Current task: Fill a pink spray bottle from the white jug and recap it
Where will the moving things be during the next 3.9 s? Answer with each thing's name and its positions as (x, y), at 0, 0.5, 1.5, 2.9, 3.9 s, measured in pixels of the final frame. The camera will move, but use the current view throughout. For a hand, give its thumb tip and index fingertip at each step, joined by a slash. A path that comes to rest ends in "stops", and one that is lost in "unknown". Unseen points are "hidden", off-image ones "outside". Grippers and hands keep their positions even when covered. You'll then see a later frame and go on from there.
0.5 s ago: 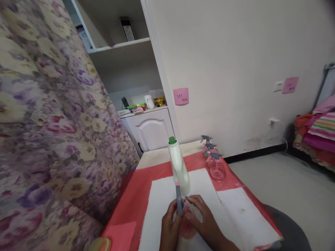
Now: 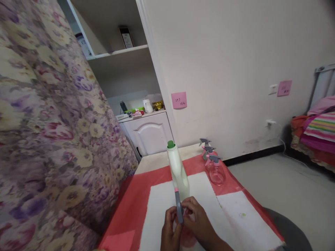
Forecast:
left hand: (182, 217)/(179, 209) (175, 211)/(177, 209) (181, 204)/(179, 210) (181, 205)/(181, 210) (177, 210)/(181, 206)
right hand: (185, 218)/(177, 212) (184, 218)/(178, 212) (181, 216)/(180, 215) (181, 211)/(184, 212) (182, 214)/(180, 211)

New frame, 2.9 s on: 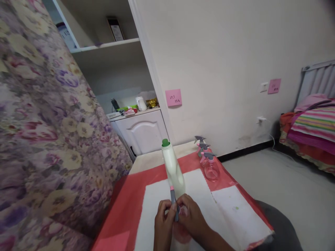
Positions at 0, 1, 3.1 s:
pink spray bottle with grey trigger head: (181, 227) (181, 228) (187, 223)
left hand: (176, 204)/(176, 209) (171, 210)/(176, 205) (184, 229)/(177, 214)
right hand: (176, 210)/(179, 211) (177, 213)/(175, 210) (194, 221)/(189, 205)

